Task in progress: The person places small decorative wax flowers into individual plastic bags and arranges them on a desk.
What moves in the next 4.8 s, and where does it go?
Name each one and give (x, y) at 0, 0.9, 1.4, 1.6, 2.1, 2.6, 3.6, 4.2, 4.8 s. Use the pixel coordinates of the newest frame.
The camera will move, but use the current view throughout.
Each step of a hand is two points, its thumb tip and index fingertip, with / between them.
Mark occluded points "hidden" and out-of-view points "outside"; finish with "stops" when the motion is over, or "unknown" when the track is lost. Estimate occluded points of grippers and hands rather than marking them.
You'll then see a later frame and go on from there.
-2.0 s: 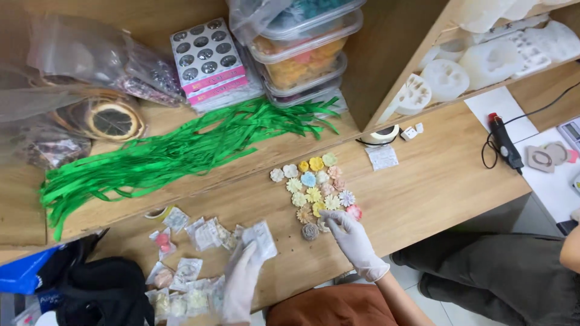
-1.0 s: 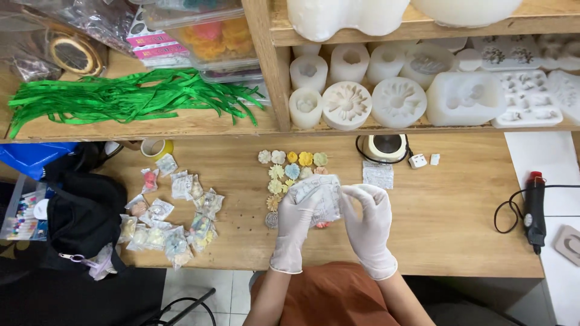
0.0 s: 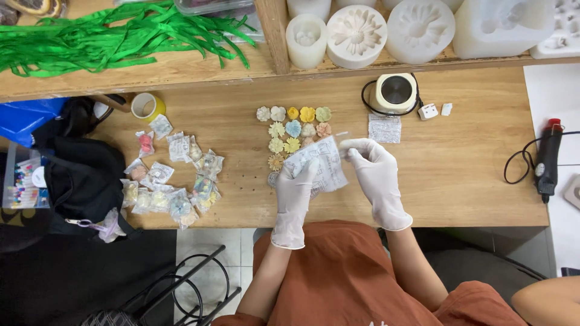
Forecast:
small plastic bag with printed label: (319, 166) (294, 171) (314, 168) (314, 171) (294, 168) (200, 196) (139, 219) (152, 217) (164, 204)
sage green daisy wax flower: hidden hidden (291, 161) (286, 165) (276, 170) (263, 194) (269, 142) (255, 129) (255, 129)
left hand: (315, 163)/(314, 151) (273, 143)/(310, 151) (300, 149)/(318, 128) (292, 148)/(309, 128) (267, 159)/(279, 139) (180, 205)/(180, 190) (107, 225)/(128, 213) (121, 222)/(139, 212) (133, 207)/(150, 202)
right hand: (349, 151)/(344, 144) (305, 178)/(299, 175) (331, 189)/(355, 180) (325, 189)/(329, 163) (306, 183)/(295, 166) (277, 186)/(271, 186) (280, 148)/(276, 147) (266, 142)/(264, 137) (272, 112)/(274, 99)

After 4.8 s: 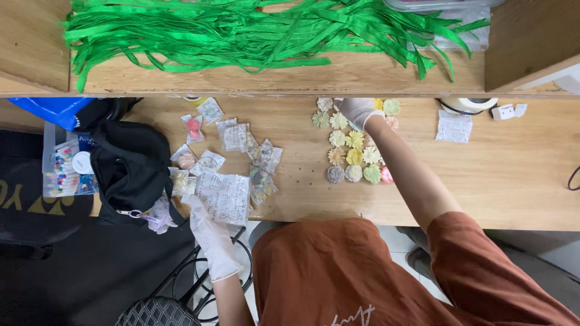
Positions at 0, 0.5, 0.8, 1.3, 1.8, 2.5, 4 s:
small plastic bag with printed label: (223, 197) (219, 203) (223, 201) (221, 198) (223, 195) (302, 188) (275, 208)
left hand: (193, 201)/(204, 193) (190, 207)/(200, 198) (193, 205)/(203, 197) (192, 203)/(201, 195) (193, 199)/(202, 192) (287, 171)/(291, 170) (252, 199)/(260, 200)
right hand: (333, 100)/(336, 86) (315, 122)/(323, 94) (318, 116)/(322, 94) (312, 125)/(321, 104) (344, 95)/(344, 88) (361, 170)/(352, 163) (339, 109)/(342, 98)

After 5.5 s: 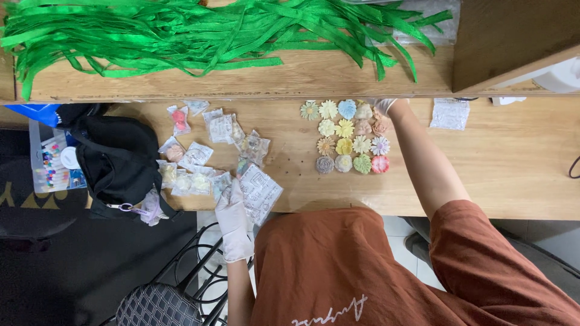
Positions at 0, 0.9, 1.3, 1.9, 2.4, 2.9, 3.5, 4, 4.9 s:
left hand: (235, 183)/(242, 180) (237, 182)/(245, 185) (238, 185)/(243, 184) (237, 178)/(244, 183) (237, 177)/(243, 178) (243, 174)/(249, 170) (241, 178)/(247, 174) (242, 179)/(248, 177) (239, 184)/(245, 182)
right hand: (358, 84)/(362, 63) (360, 91)/(362, 85) (376, 83)/(382, 66) (372, 90)/(384, 63) (373, 88)/(382, 60) (364, 91)/(365, 86) (372, 77)/(376, 72) (350, 92)/(355, 77) (325, 99)/(328, 75)

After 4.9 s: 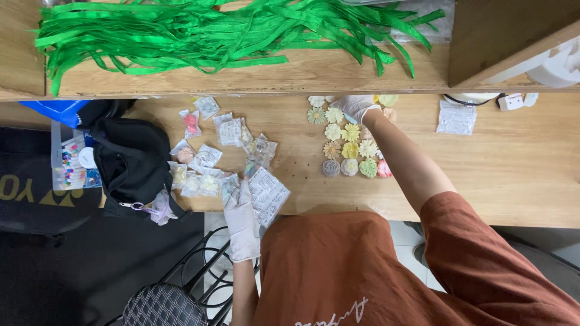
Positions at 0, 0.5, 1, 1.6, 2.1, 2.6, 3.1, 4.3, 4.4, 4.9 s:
small plastic bag with printed label: (266, 195) (265, 194) (263, 193) (264, 193) (264, 195) (255, 197) (259, 195) (261, 194) (262, 194) (269, 189)
white wax flower: (316, 101) (316, 101) (316, 101) (316, 101) (298, 115) (284, 126) (287, 141) (307, 116) (310, 115) (305, 113)
left hand: (245, 182)/(251, 181) (243, 181)/(250, 184) (242, 181)/(251, 184) (242, 180)/(250, 189) (243, 182)/(249, 183) (234, 189)/(234, 180) (237, 183)/(244, 182) (240, 180)/(249, 188) (241, 180)/(249, 185) (247, 179)/(252, 178)
right hand: (331, 104)/(334, 81) (328, 94)/(333, 79) (320, 109)/(321, 87) (314, 107)/(320, 89) (313, 104)/(317, 93) (287, 135)/(286, 117) (291, 138)/(299, 115) (309, 127)/(306, 103) (312, 125)/(309, 103) (324, 122)/(331, 109)

